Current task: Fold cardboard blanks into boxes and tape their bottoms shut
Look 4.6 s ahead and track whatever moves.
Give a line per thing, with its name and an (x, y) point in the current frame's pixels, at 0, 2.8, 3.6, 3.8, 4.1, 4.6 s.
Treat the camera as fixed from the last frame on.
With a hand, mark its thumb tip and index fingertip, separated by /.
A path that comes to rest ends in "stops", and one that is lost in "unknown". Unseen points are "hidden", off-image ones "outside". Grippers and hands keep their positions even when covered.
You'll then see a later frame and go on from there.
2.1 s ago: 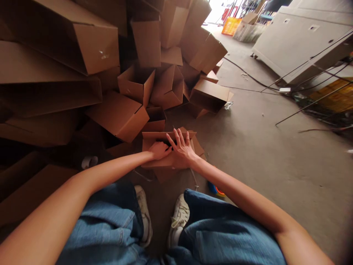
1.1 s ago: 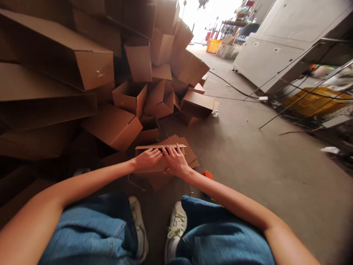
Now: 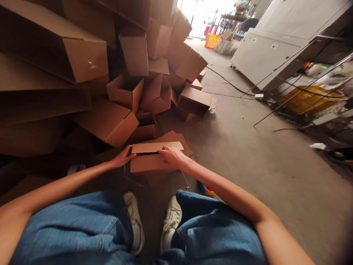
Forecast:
left hand: (137, 152)/(136, 146) (138, 159)/(131, 163) (137, 160)/(128, 164) (138, 159)/(131, 163) stops

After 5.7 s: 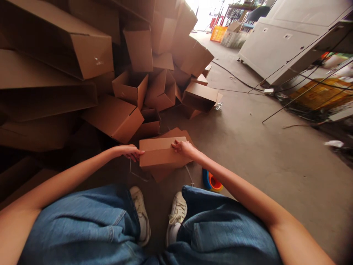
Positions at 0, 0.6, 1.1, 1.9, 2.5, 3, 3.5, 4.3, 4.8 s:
blue and orange tape dispenser: (212, 180) (212, 180) (212, 180) (212, 173) (212, 170) (203, 128) (170, 136) (162, 146) (160, 146)
left hand: (147, 153)/(139, 160) (150, 153)/(140, 159) (150, 153)/(139, 159) (151, 152)/(141, 159) (151, 152)/(140, 158) (151, 152)/(141, 159) (151, 152)/(141, 158) (145, 151)/(135, 155) (145, 151)/(148, 151)

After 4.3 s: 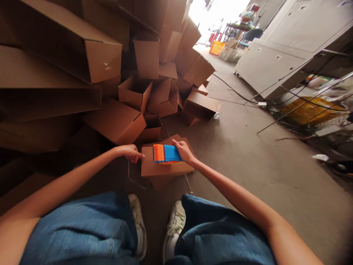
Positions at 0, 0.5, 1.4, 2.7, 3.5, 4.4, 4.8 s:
blue and orange tape dispenser: (167, 154) (165, 154) (166, 153) (179, 152) (179, 151) (177, 152) (175, 152)
left hand: (148, 158)/(137, 162) (150, 158)/(152, 158) (150, 157)/(149, 158) (131, 156)/(126, 158) (141, 161)/(130, 157) (144, 160)/(134, 156) (142, 161)/(132, 154)
right hand: (172, 139)/(178, 149) (170, 138)/(177, 148) (170, 139)/(176, 148) (184, 137)/(193, 146) (185, 138)/(193, 147) (182, 139)/(191, 147) (180, 140)/(187, 151)

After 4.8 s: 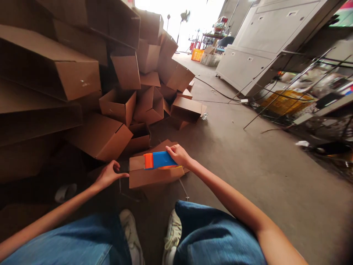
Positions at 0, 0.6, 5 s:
left hand: (129, 173)/(119, 168) (116, 170)/(109, 174) (124, 175)/(121, 180)
right hand: (165, 147)/(173, 157) (163, 147)/(166, 156) (159, 149)/(162, 153)

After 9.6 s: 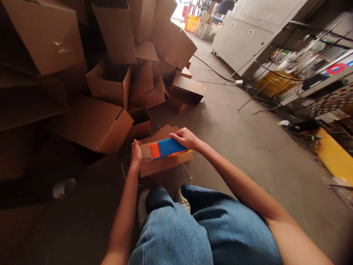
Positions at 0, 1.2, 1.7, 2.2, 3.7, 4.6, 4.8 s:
blue and orange tape dispenser: (168, 148) (170, 152) (202, 139) hidden (229, 132) (204, 144) (200, 144)
left hand: (134, 140)/(141, 141) (141, 143)/(142, 146) (139, 143)/(141, 147) stops
right hand: (169, 134)/(177, 144) (169, 142)/(176, 150) (200, 128)/(208, 136) unknown

